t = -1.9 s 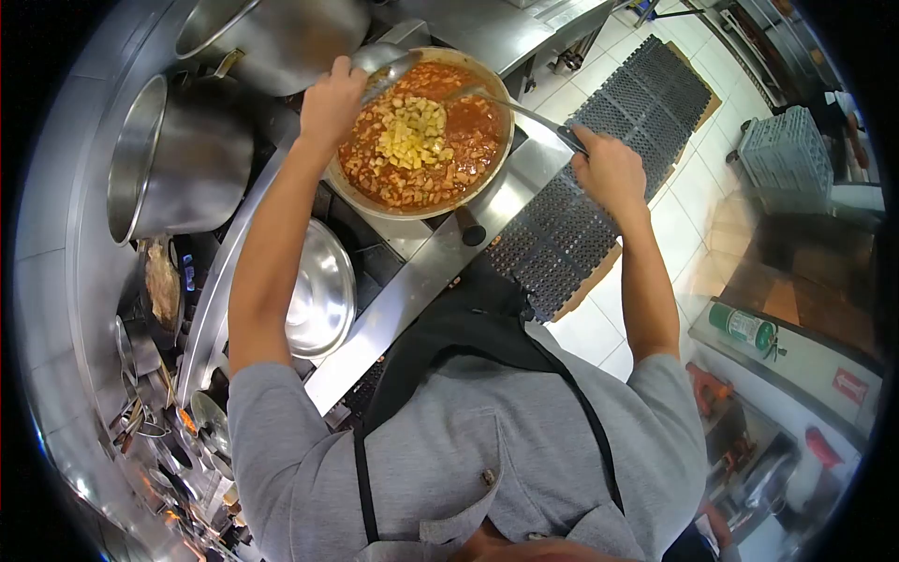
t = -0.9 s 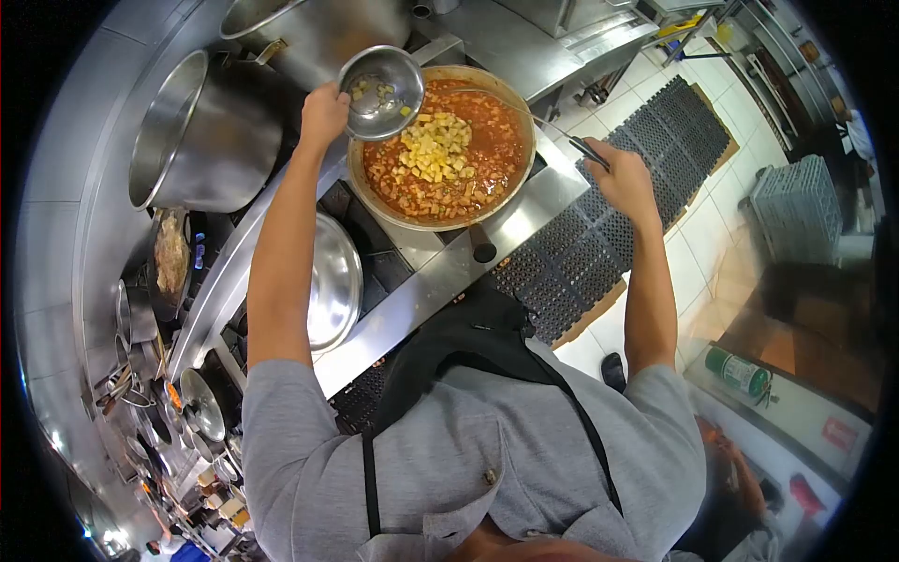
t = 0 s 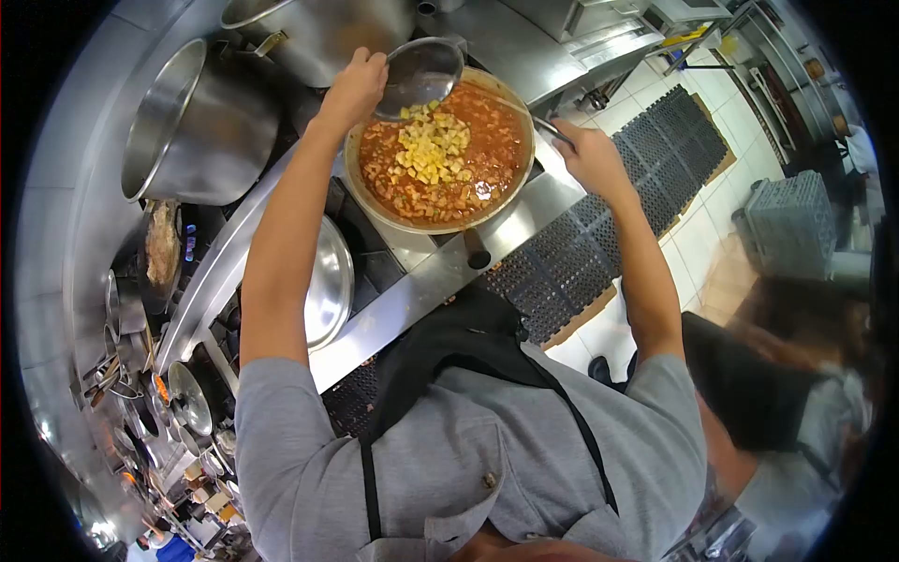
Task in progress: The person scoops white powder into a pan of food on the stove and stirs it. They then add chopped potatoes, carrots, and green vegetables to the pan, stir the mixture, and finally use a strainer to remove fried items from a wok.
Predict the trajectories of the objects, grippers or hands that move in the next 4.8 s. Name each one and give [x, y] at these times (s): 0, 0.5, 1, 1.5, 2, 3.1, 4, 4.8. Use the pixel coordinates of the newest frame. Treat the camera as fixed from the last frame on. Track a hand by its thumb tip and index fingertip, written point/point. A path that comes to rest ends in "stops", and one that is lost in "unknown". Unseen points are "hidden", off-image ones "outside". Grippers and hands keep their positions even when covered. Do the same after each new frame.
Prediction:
steel bowl (potato bowl): [417, 77] [343, 91] [256, 412] outside outside hidden hidden hidden
steel bowl (carrot bowl): [160, 386] [160, 386] [160, 386] [160, 386] [160, 386] [166, 380] [229, 453] [360, 278]
long metal spoon with black handle: [523, 112] [494, 150] hidden hidden hidden hidden hidden [481, 203]
left hand: [387, 64]/[381, 62] [311, 110]/[309, 121] [269, 436]/[274, 431] outside outside [341, 557]/[345, 555] [228, 459]/[226, 456] [274, 388]/[261, 377]
right hand: [557, 140]/[551, 122] [558, 178]/[553, 162] [516, 162]/[506, 135] [207, 447]/[201, 449] [217, 478]/[215, 483] [167, 379]/[166, 370] [235, 444]/[236, 438] [406, 275]/[399, 242]

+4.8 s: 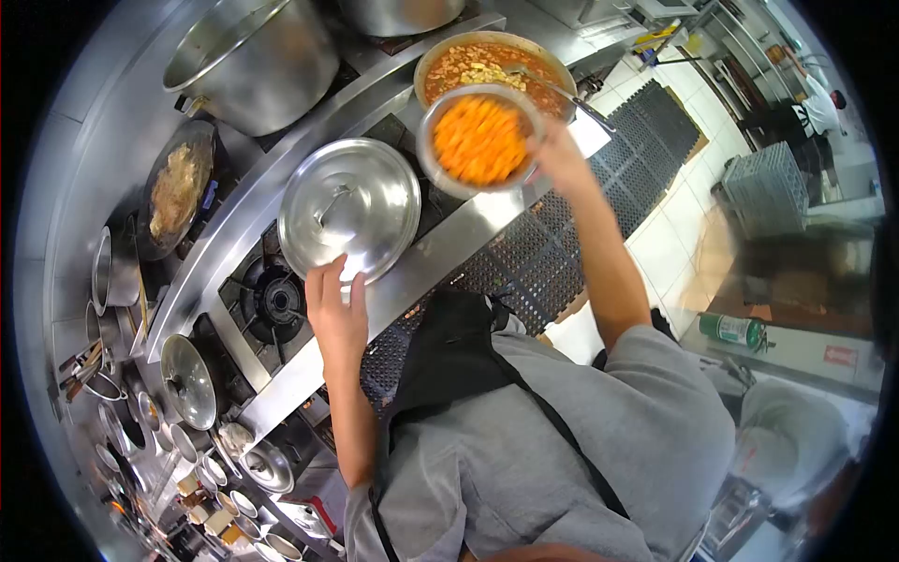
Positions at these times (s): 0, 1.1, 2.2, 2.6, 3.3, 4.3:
steel bowl (carrot bowl): [480, 140] [518, 46] [514, 20] [516, 13] [347, 101] outside
left hand: [357, 274]/[344, 256] [430, 105]/[416, 90] [489, 15]/[486, 5] [487, 13]/[483, 7] [330, 136]/[324, 138] outside
right hand: [525, 139]/[515, 116] [548, 33]/[526, 8] [509, 79]/[493, 73] [497, 45]/[487, 29] [487, 61]/[484, 43] [315, 526]/[311, 526]

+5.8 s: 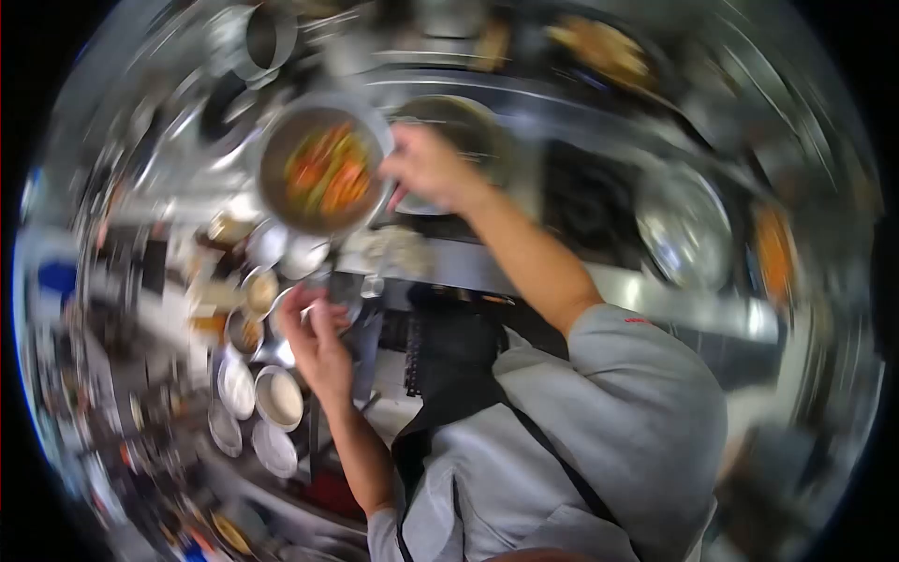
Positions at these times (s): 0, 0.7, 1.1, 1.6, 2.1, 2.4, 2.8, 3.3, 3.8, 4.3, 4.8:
steel bowl (green and red pepper bowl): [323, 166] [699, 296] [798, 261] [807, 248] [807, 243] [807, 248] [812, 228] [729, 262] outside outside hidden
long metal spoon with black handle: hidden [794, 297] [775, 283] [795, 299] [790, 286] [792, 280] [783, 288] hidden hidden hidden [800, 262]
left hand: [317, 303]/[309, 288] [690, 296]/[686, 296] [797, 250]/[796, 246] [807, 236]/[808, 234] [809, 227]/[808, 224] [809, 233]/[811, 229] [810, 219]/[811, 213] [726, 283]/[717, 277] outside outside [710, 382]/[704, 379]
right hand: [382, 167]/[373, 155] [796, 322]/[797, 319] [788, 312]/[793, 299] [816, 334]/[818, 324] [809, 315]/[811, 306] [812, 313]/[813, 309] [805, 324]/[805, 321] [798, 314]/[797, 309] [778, 283]/[778, 278] [779, 301]/[778, 300] [820, 304]/[820, 299]

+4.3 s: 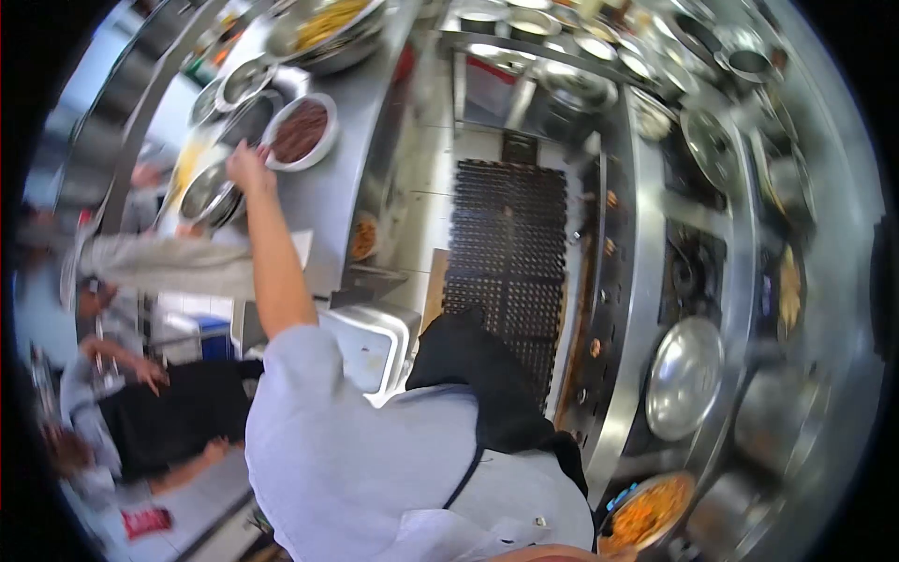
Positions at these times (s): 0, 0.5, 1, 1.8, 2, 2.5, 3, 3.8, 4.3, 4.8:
long metal spoon with black handle: hidden outside [629, 553] [643, 559] [668, 551] [632, 539] [648, 558] [604, 557] [619, 560] [679, 535]
left hand: [244, 137]/[247, 139] [623, 386]/[622, 379] [605, 536]/[620, 527] [608, 531]/[621, 523] [608, 531]/[621, 523] [612, 529]/[625, 522] [609, 528]/[623, 520] [607, 527]/[621, 520] [609, 523]/[625, 518] [616, 519]/[631, 511]
right hand: [632, 516]/[626, 519] outside outside outside outside [625, 554]/[630, 547] outside outside outside outside

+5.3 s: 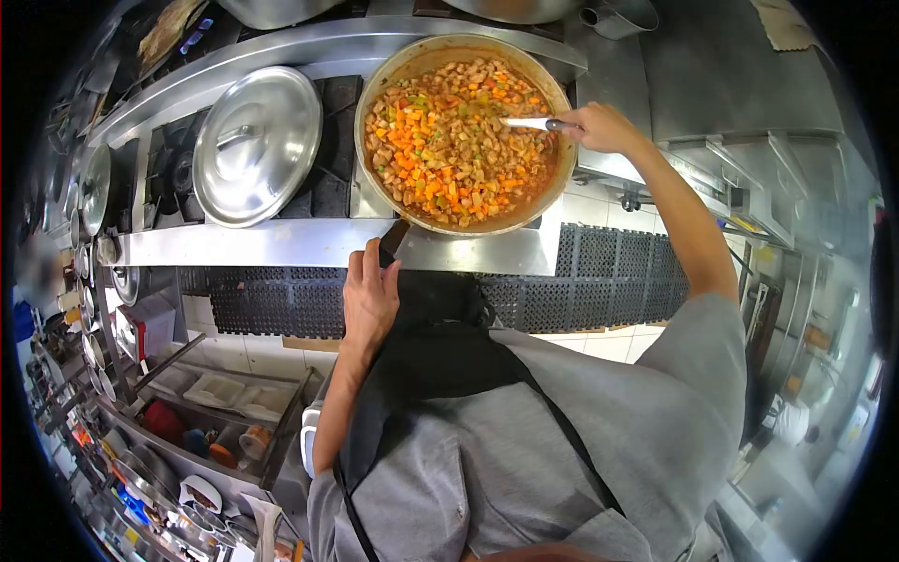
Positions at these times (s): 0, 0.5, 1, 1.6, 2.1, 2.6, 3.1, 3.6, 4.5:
long metal spoon with black handle: [531, 124] [554, 91] [555, 157] [549, 172] [575, 215] [509, 232] [516, 209] [561, 113] [544, 94]
large frying pan of stew: [465, 135] [449, 157] [441, 165] [427, 185] [418, 201] [428, 196] [451, 186] [451, 182] [449, 159]
left hand: [395, 260]/[377, 234] [404, 268]/[388, 242] [405, 266]/[388, 241] [406, 267]/[388, 242] [409, 270]/[390, 251] [408, 267]/[393, 250] [407, 268]/[392, 247] [405, 268]/[389, 244] [404, 265]/[386, 241]
right hand: [567, 126]/[555, 112] [643, 125]/[639, 104] [584, 184]/[587, 172] [605, 216]/[610, 194] [655, 235]/[666, 224] [548, 242]/[564, 240] [544, 240]/[563, 244] [639, 156]/[654, 148] [634, 112]/[635, 97]

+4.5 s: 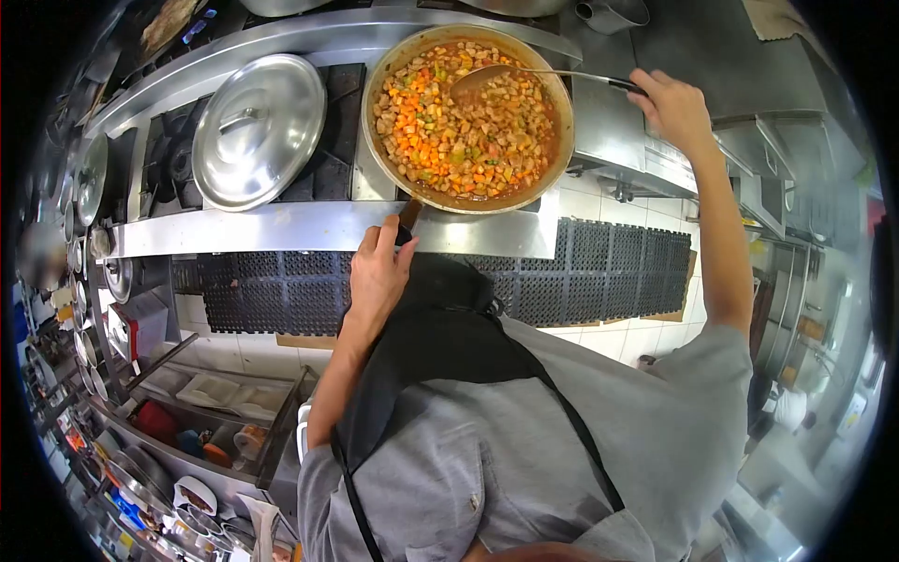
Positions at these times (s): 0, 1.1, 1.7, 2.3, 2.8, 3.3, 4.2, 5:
long metal spoon with black handle: [548, 73] [557, 171] [481, 159] [486, 178] [397, 224] hidden hidden hidden
large frying pan of stew: [468, 119] [458, 122] [467, 122] [462, 119] [435, 119] stops
left hand: [413, 236]/[395, 211] [414, 239]/[397, 225] [415, 238]/[400, 225] [410, 240]/[397, 218] [268, 277]/[253, 269] [265, 381]/[267, 376] [263, 555]/[272, 554] [113, 462]/[117, 475]
right hand: [630, 91]/[630, 78] [647, 234]/[632, 189] [503, 200]/[514, 204] [526, 199]/[542, 197] [297, 132]/[316, 124] [97, 263]/[91, 257] [196, 488]/[198, 503] [82, 223]/[87, 225]

